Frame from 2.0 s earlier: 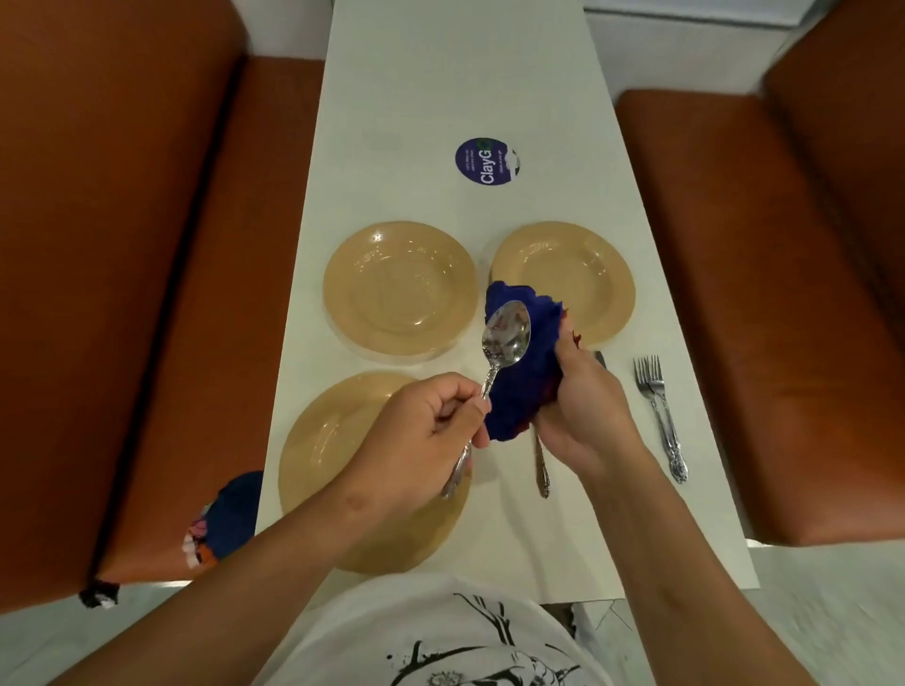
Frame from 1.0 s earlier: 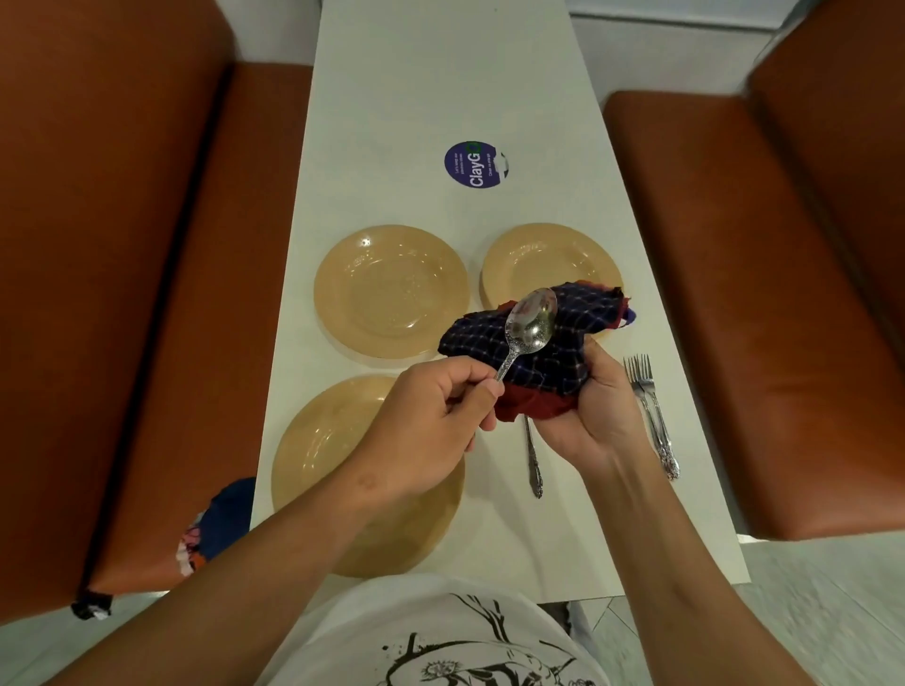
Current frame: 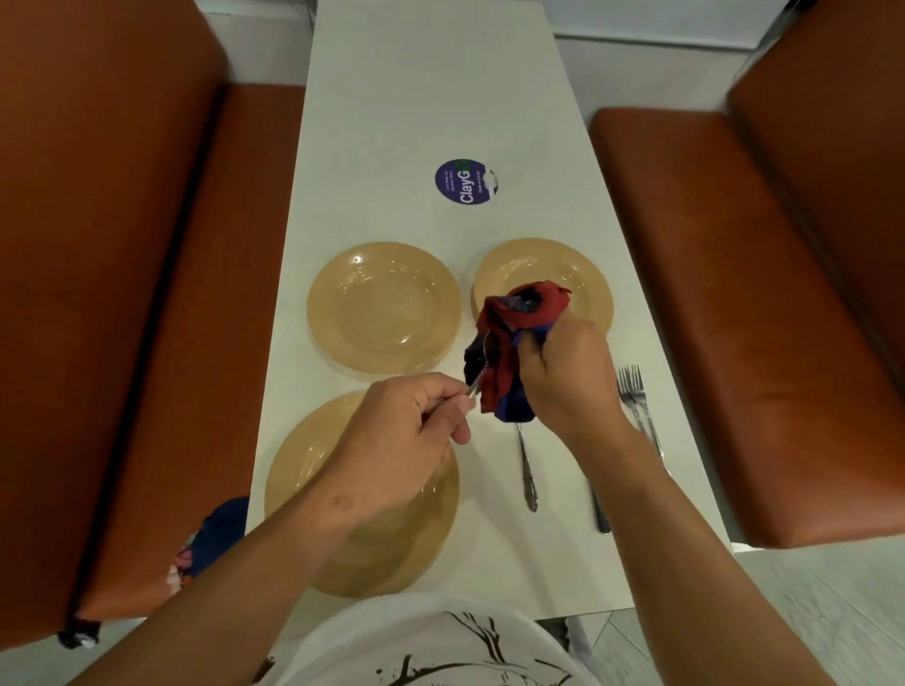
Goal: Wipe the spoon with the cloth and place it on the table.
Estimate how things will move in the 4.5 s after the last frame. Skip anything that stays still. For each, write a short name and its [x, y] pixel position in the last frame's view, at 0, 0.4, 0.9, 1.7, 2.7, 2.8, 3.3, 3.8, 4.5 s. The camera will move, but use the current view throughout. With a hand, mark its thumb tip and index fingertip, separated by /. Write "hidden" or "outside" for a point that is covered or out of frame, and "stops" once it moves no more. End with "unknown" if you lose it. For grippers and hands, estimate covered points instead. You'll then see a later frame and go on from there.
silver spoon: [475, 385] [468, 374] [492, 394] [465, 361] [477, 365] [476, 366] [476, 366] [512, 422] [524, 436]
red, blue and plaid cloth: [509, 344] [499, 363] [474, 391] [455, 430] [479, 324] [468, 328] [537, 284] [575, 514] [581, 536]
left hand: [463, 400]/[476, 413] [463, 381]/[476, 382] [455, 324]/[450, 316] [449, 279]/[455, 280] [480, 368]/[491, 388] [479, 370]/[485, 395] [479, 376]/[485, 388] [513, 430]/[514, 443] [543, 443]/[537, 433]
right hand: [527, 328]/[520, 340] [521, 332]/[485, 329] [481, 349]/[467, 349] [470, 380]/[444, 400] [502, 314]/[483, 306] [479, 320]/[467, 315] [550, 282]/[532, 267] [535, 445]/[535, 470] [554, 457]/[541, 482]

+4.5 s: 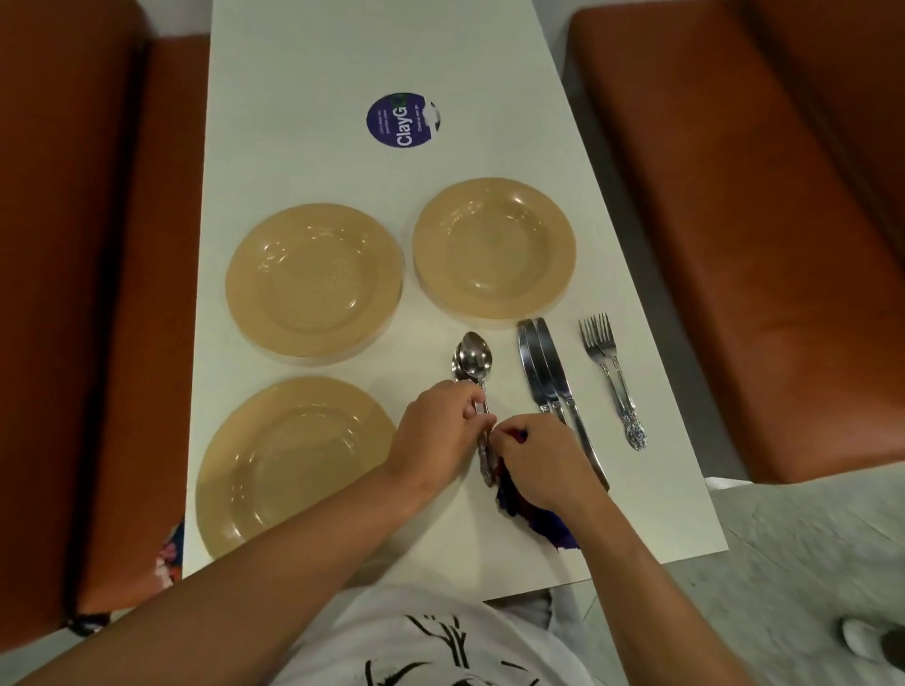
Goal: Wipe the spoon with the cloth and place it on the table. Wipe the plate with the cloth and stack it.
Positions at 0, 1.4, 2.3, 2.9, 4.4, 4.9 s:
red, blue and plaid cloth: [534, 512] [597, 357] [536, 372] [530, 343] [539, 374] [487, 353]
left hand: [492, 413]/[487, 403] [571, 526]/[599, 448] [557, 519]/[588, 448] [555, 521]/[587, 449] [525, 379]/[531, 370] [465, 313]/[474, 337]
right hand: [505, 429]/[490, 457] [580, 361]/[568, 345] [522, 366]/[523, 367] [517, 329]/[522, 333] [539, 369]/[547, 329] [545, 317]/[494, 328]

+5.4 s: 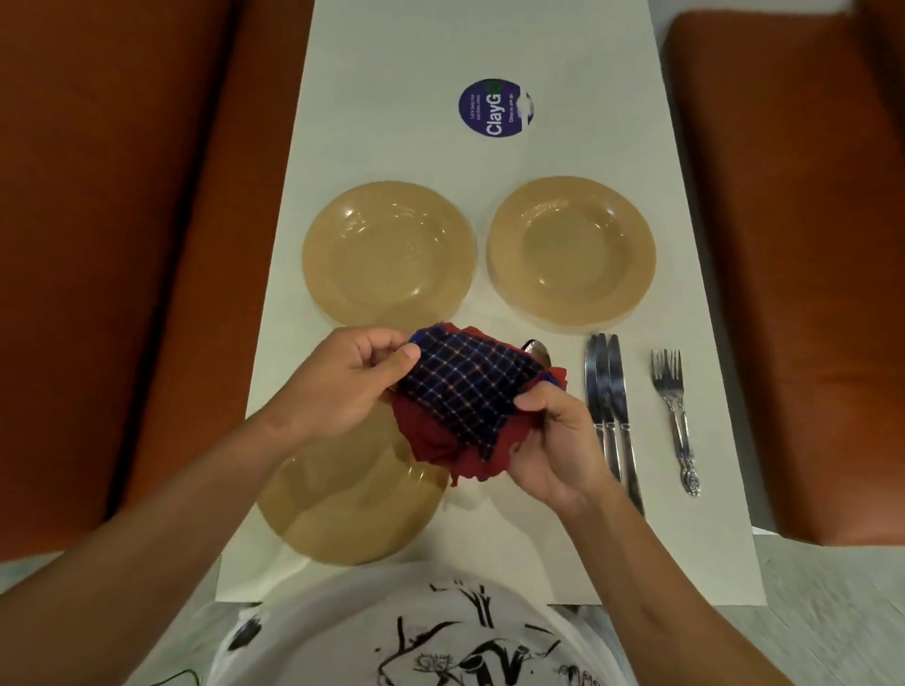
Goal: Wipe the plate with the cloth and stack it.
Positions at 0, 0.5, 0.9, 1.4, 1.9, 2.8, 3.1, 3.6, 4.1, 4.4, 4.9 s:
red, blue and plaid cloth: [468, 399] [484, 412] [510, 431] [414, 367] [315, 393] [421, 356] [436, 371] [345, 372] [465, 373] [385, 341] [458, 398]
tan plate: [356, 467] [353, 456] [346, 420] [353, 407] [367, 380] [406, 391] [416, 392] [396, 342] [393, 367] [410, 368] [374, 369]
left hand: [411, 349]/[432, 363] [317, 387]/[305, 382] [288, 356]/[308, 368] [272, 316]/[309, 321] [251, 302]/[305, 320] [273, 296]/[314, 312] [296, 309]/[345, 318] [280, 298]/[320, 318] [273, 309]/[316, 310] [304, 308]/[346, 310] [260, 315]/[298, 317]
right hand: [501, 396]/[468, 362] [512, 422]/[480, 376] [536, 460]/[503, 388] [378, 376]/[373, 369] [245, 453]/[261, 344] [475, 302]/[468, 284] [406, 392]/[444, 324] [305, 405]/[306, 336] [448, 392]/[456, 344] [338, 368]/[361, 298] [443, 428]/[437, 386]

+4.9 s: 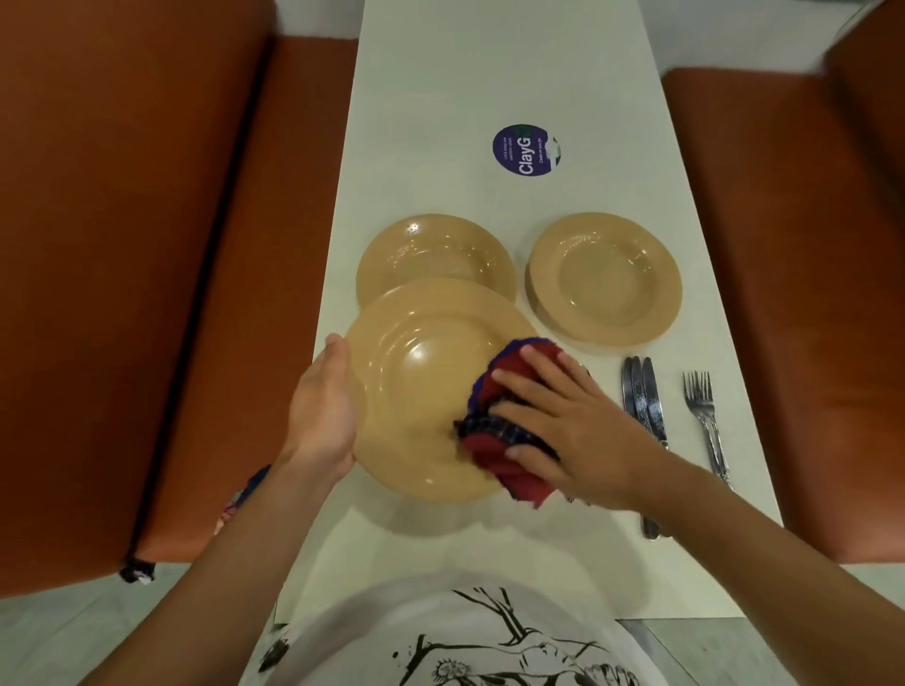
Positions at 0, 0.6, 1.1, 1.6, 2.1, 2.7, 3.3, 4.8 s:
red, blue and plaid cloth: [518, 417] [445, 435] [507, 384] [441, 457] [501, 373] [444, 443] [520, 436] [527, 364]
tan plate: [448, 389] [478, 386] [479, 403] [445, 395] [459, 388] [452, 382] [435, 437] [424, 463]
left hand: [338, 338]/[366, 340] [370, 334]/[410, 349] [367, 349]/[410, 353] [334, 347]/[368, 359] [348, 329]/[381, 330] [346, 330]/[379, 343] [341, 378]/[372, 395] [358, 285]/[376, 292]
right hand: [507, 445]/[494, 406] [408, 477]/[395, 411] [468, 396]/[465, 347] [427, 509]/[400, 456] [476, 387]/[478, 331] [419, 480]/[398, 437] [515, 419]/[514, 382] [522, 336]/[510, 318]

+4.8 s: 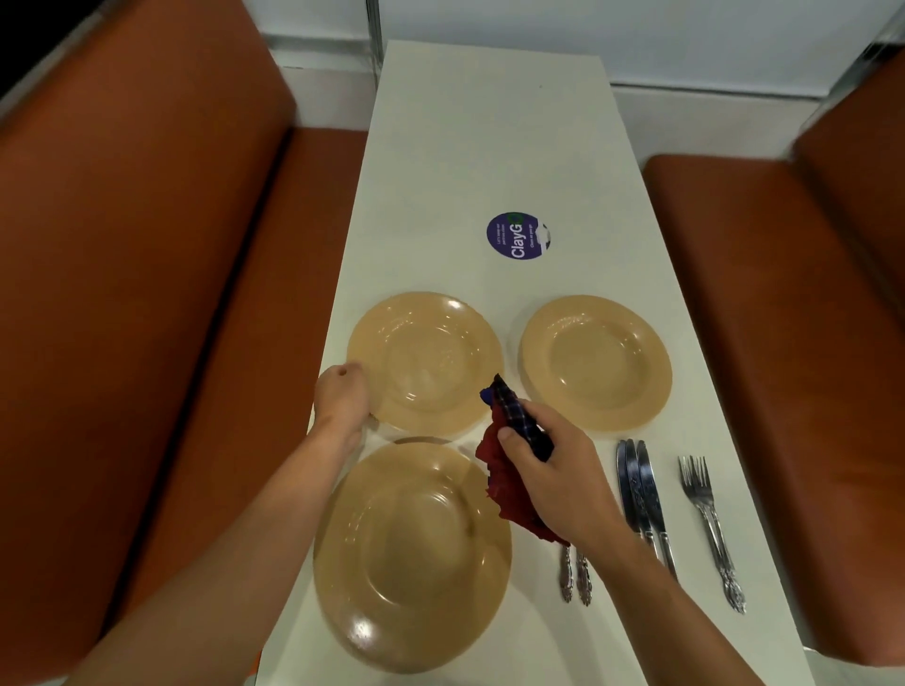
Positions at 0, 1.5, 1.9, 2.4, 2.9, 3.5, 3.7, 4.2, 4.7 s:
red, blue and plaid cloth: [516, 460] [421, 424] [464, 472] [478, 372] [441, 357] [480, 455] [498, 387] [418, 337] [467, 450]
tan plate: [424, 364] [450, 416] [439, 424] [450, 431] [466, 419] [420, 411] [420, 403] [453, 387] [409, 390]
left hand: [353, 369]/[371, 376] [335, 353]/[377, 358] [330, 359]/[359, 364] [345, 368]/[386, 363] [359, 346]/[407, 343] [317, 356]/[337, 369] [311, 349]/[340, 354] [347, 325]/[392, 320] [312, 337]/[344, 344]
right hand: [511, 431]/[499, 412] [367, 441]/[360, 367] [449, 439]/[441, 450] [566, 320]/[563, 272] [404, 374]/[429, 304] [459, 488]/[447, 452] [479, 411]/[460, 372] [373, 337]/[397, 277] [448, 480]/[425, 444]

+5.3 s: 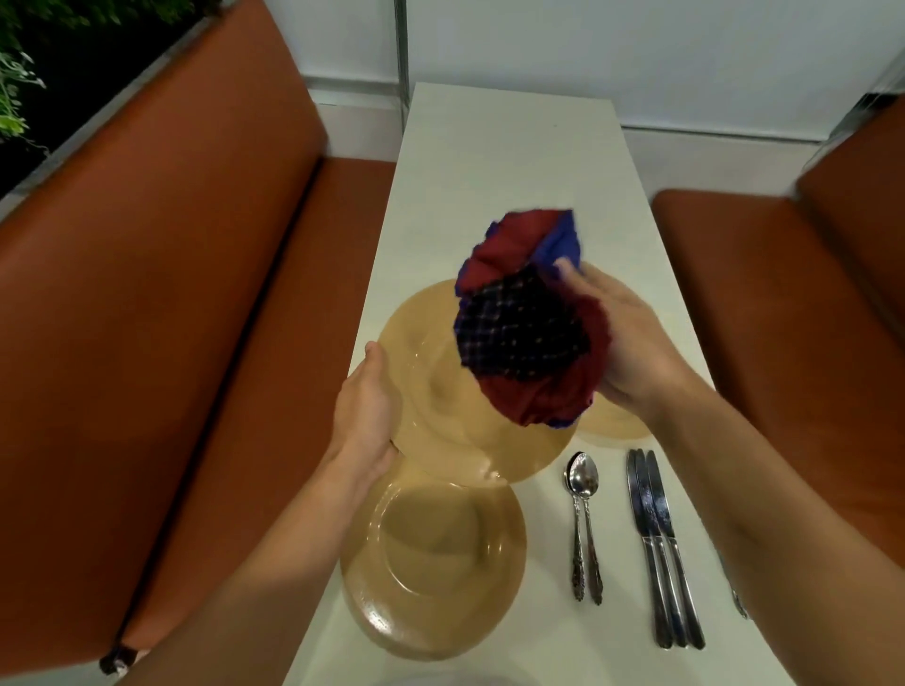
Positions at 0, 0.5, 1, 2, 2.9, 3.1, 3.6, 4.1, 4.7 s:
red, blue and plaid cloth: [527, 320] [498, 360] [412, 392] [404, 424] [405, 356] [414, 445] [453, 348] [432, 457] [428, 340]
tan plate: [478, 382] [483, 388] [482, 377] [456, 376] [473, 396] [446, 376] [478, 394] [439, 389] [468, 403]
left hand: [374, 343]/[407, 348] [381, 342]/[422, 347] [394, 329]/[429, 342] [358, 329]/[385, 346] [374, 341]/[413, 346] [342, 331]/[375, 341] [373, 337]/[411, 344] [337, 352]/[372, 359] [371, 353]/[404, 359]
right hand: [546, 272]/[519, 268] [469, 379]/[499, 325] [399, 411]/[397, 358] [408, 457]/[393, 412] [395, 400]/[397, 342] [418, 476]/[402, 436] [445, 371]/[444, 331] [444, 489]/[420, 446] [415, 371]/[429, 322]

